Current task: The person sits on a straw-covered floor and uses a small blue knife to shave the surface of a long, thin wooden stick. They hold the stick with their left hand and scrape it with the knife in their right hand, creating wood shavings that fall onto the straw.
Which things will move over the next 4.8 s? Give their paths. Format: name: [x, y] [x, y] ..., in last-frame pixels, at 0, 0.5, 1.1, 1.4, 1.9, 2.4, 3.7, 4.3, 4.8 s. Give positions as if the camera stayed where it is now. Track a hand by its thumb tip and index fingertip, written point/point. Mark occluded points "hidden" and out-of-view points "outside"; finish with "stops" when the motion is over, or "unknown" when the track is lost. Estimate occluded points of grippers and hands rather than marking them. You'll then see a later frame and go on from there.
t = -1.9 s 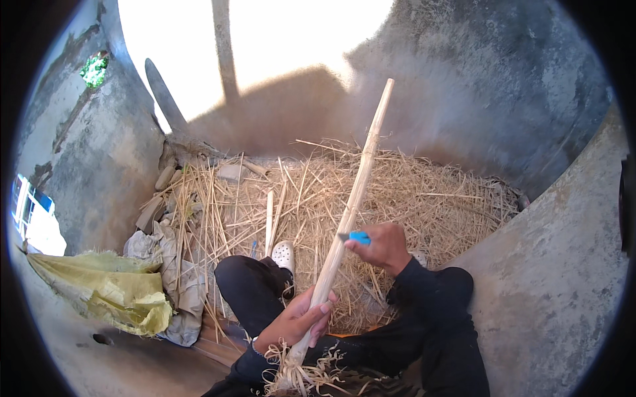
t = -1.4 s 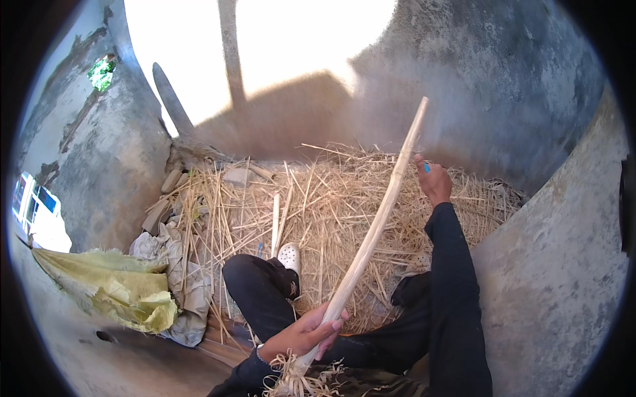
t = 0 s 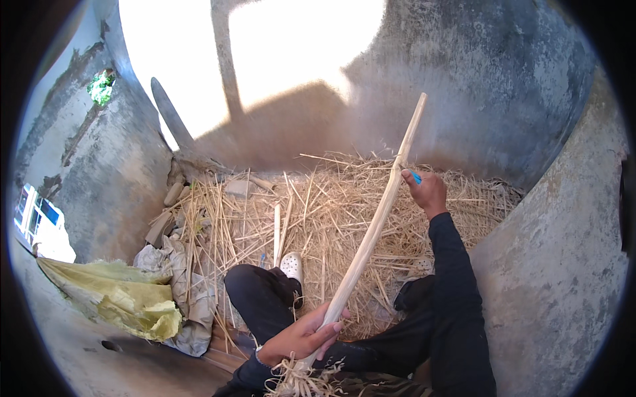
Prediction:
long pale wooden stick: [375, 231] [345, 219] [354, 230] [351, 223] [343, 223] [336, 226] [361, 239] [350, 244] [346, 238]
small blue knife: [416, 179] [351, 263] [381, 200] [365, 233] [361, 230] [348, 258] [396, 191] [371, 223] [356, 254]
left hand: [341, 320]/[348, 314] [330, 301]/[339, 286] [332, 317]/[339, 300] [333, 313]/[340, 296] [331, 309]/[336, 291] [326, 311]/[332, 290] [332, 332]/[335, 299] [326, 332]/[326, 294] [323, 328]/[323, 290]
right hand: [394, 178]/[410, 192] [338, 270]/[366, 261] [360, 210]/[380, 219] [350, 241]/[373, 242] [348, 236]/[375, 235] [337, 262]/[363, 255] [378, 193]/[389, 202] [350, 236]/[371, 238] [340, 265]/[367, 260]

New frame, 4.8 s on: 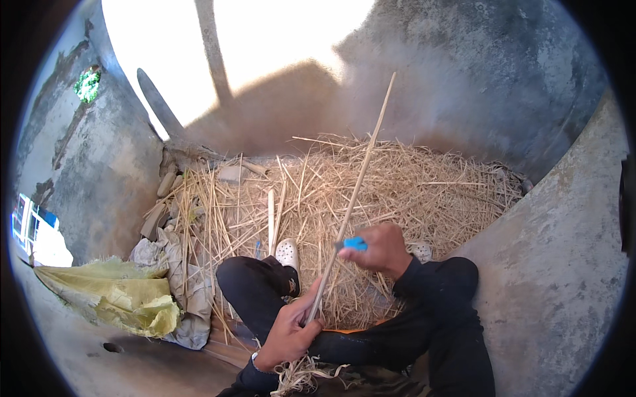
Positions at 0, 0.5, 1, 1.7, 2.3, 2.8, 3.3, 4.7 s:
long pale wooden stick: [344, 227] [348, 224] [366, 232] [321, 245] [363, 216] [338, 223] [331, 232] [302, 236]
small blue knife: [355, 244] [354, 256] [410, 167] [404, 155] [395, 174] [355, 212] [387, 173] [346, 193]
left hand: [320, 324]/[320, 283] [319, 327]/[322, 285] [328, 334]/[335, 288] [292, 328]/[302, 292] [333, 293]/[336, 262] [338, 248]/[338, 227] [330, 273]/[328, 248] [298, 297]/[294, 267]
right hand: [338, 257]/[366, 249] [342, 257]/[369, 249] [394, 166]/[417, 176] [394, 144]/[401, 168] [387, 155]/[386, 176] [342, 218]/[371, 216] [368, 192]/[393, 191] [334, 194]/[361, 200]

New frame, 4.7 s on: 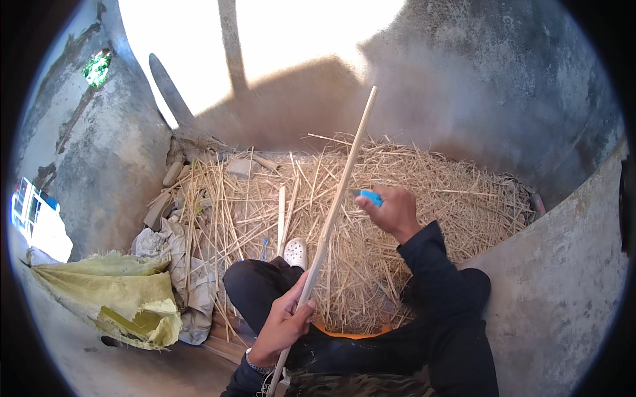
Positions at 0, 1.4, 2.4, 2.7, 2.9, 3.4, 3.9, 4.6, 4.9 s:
long pale wooden stick: [324, 241] [354, 242] [345, 245] [347, 247] [357, 250] [345, 250] [347, 252] [358, 256] [360, 256]
small blue knife: [371, 198] [371, 246] [358, 261] [381, 221] [421, 191] [361, 251] [414, 211] [382, 238] [400, 196]
left hand: [317, 304]/[313, 272] [336, 313]/[333, 282] [326, 318]/[324, 288] [329, 322]/[326, 291] [327, 333]/[326, 302] [328, 324]/[323, 293] [329, 322]/[326, 291] [339, 322]/[338, 292] [340, 324]/[339, 295]
right hand: [360, 199]/[385, 206] [355, 265]/[385, 245] [343, 275]/[374, 258] [364, 231]/[394, 222] [407, 188]/[423, 201] [344, 266]/[381, 247] [400, 213]/[416, 220] [366, 245]/[395, 239] [386, 201]/[409, 200]

